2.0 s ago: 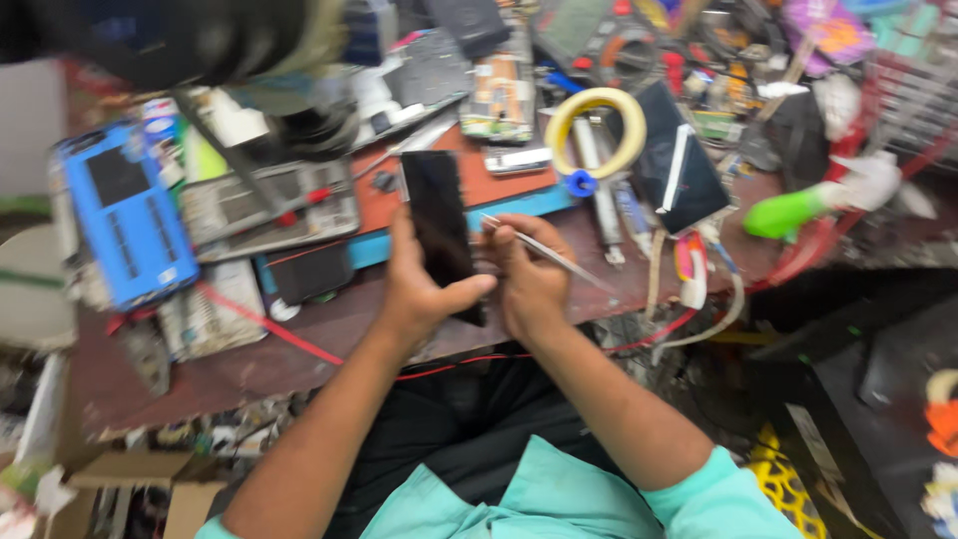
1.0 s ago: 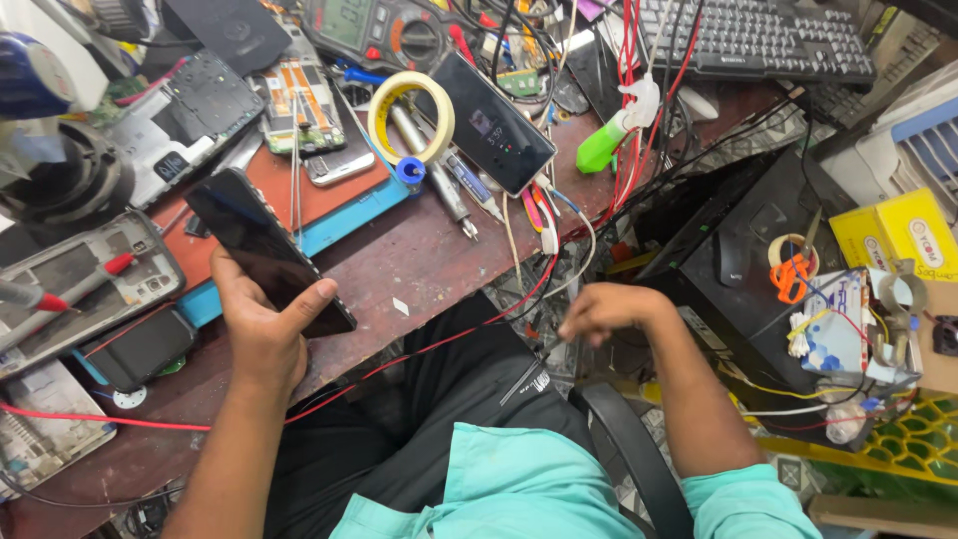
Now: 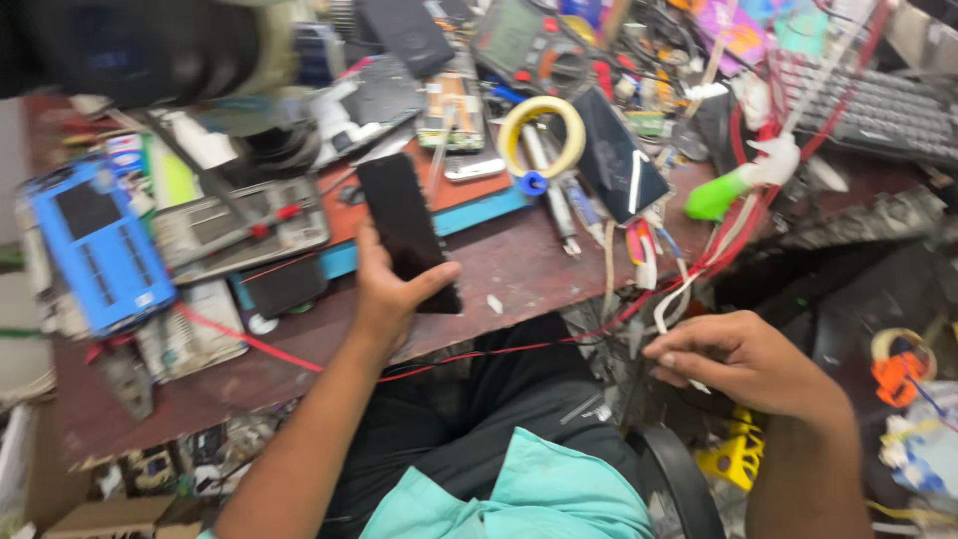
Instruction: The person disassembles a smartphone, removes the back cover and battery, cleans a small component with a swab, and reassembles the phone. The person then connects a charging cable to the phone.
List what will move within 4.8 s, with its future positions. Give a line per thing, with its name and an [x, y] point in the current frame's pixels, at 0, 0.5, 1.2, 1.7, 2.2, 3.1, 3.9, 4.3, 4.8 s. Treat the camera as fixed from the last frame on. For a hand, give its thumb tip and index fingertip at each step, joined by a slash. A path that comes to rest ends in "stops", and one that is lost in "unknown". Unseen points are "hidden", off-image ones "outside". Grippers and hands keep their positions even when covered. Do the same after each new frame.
black smartphone: [407, 232] [409, 221] [402, 225] [405, 226] [406, 224] [416, 215] [419, 215] [415, 213] [406, 201]
white charging cable: [677, 295] [628, 249] [663, 250] [803, 163] [705, 194] [605, 225] [611, 213] stops
left hand: [454, 273]/[399, 210] [427, 233]/[400, 199] [413, 234]/[389, 198] [415, 229]/[392, 193] [414, 236]/[395, 203] [417, 235]/[399, 199] [433, 245]/[396, 202] [432, 244]/[391, 201] [438, 243]/[373, 190]
right hand: [658, 362]/[636, 346] [501, 297]/[502, 288] [516, 282]/[522, 274] [849, 51]/[844, 30] unknown

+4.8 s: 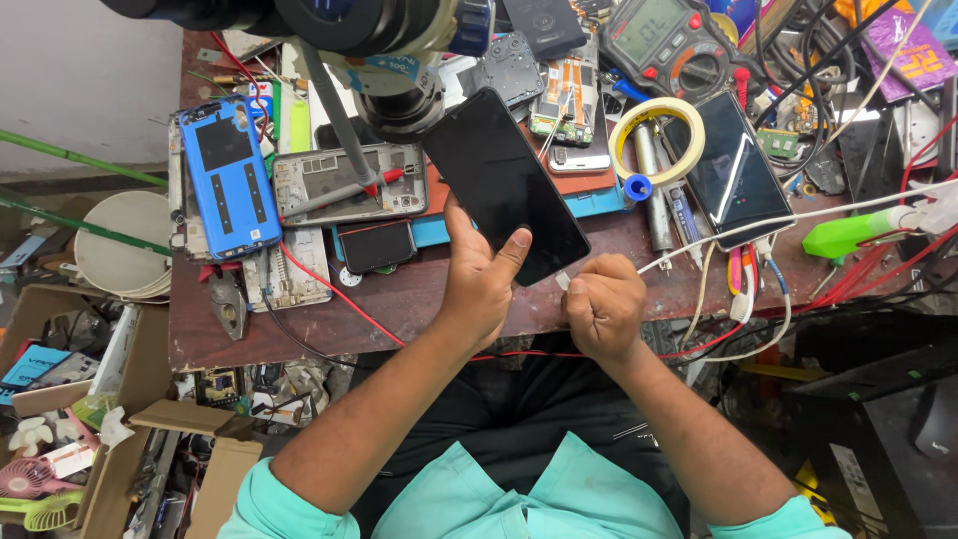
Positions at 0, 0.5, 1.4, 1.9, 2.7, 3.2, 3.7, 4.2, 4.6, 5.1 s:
white charging cable: [726, 234] [723, 233] [788, 225] [742, 225] [697, 236] [701, 236] [704, 235] stops
left hand: [530, 233]/[475, 169] [529, 233]/[475, 167] [520, 214]/[482, 138] [523, 214]/[485, 130] [513, 248]/[494, 157] stops
right hand: [571, 279]/[580, 309] [572, 275]/[575, 306] [571, 226]/[561, 227] [547, 206]/[534, 166] [545, 225]/[535, 192] stops

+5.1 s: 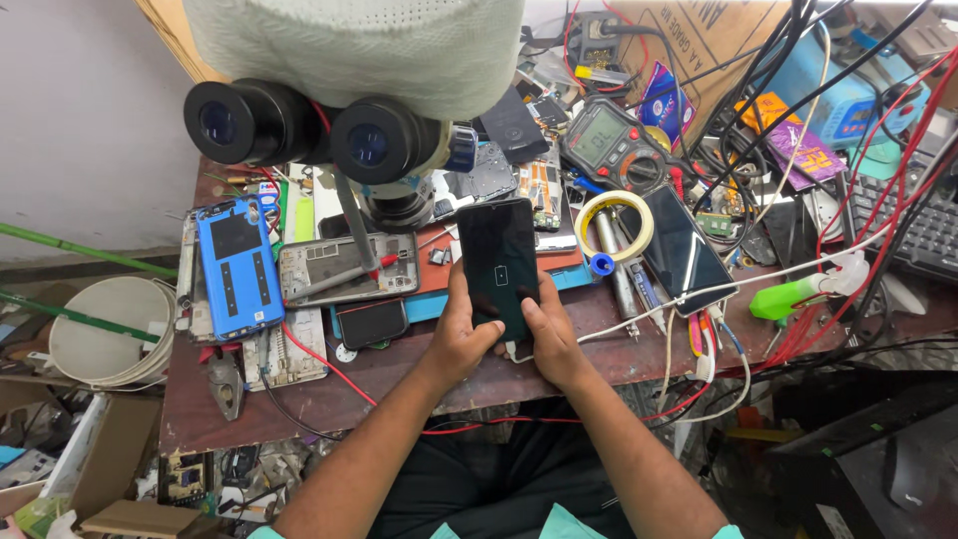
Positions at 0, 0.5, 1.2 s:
black smartphone: [500, 269] [500, 269] [487, 252]
left hand: [501, 323]/[479, 241] [500, 323]/[478, 240] [492, 286]/[471, 236]
right hand: [525, 299]/[514, 269] [527, 300]/[514, 271] [517, 336]/[532, 244]

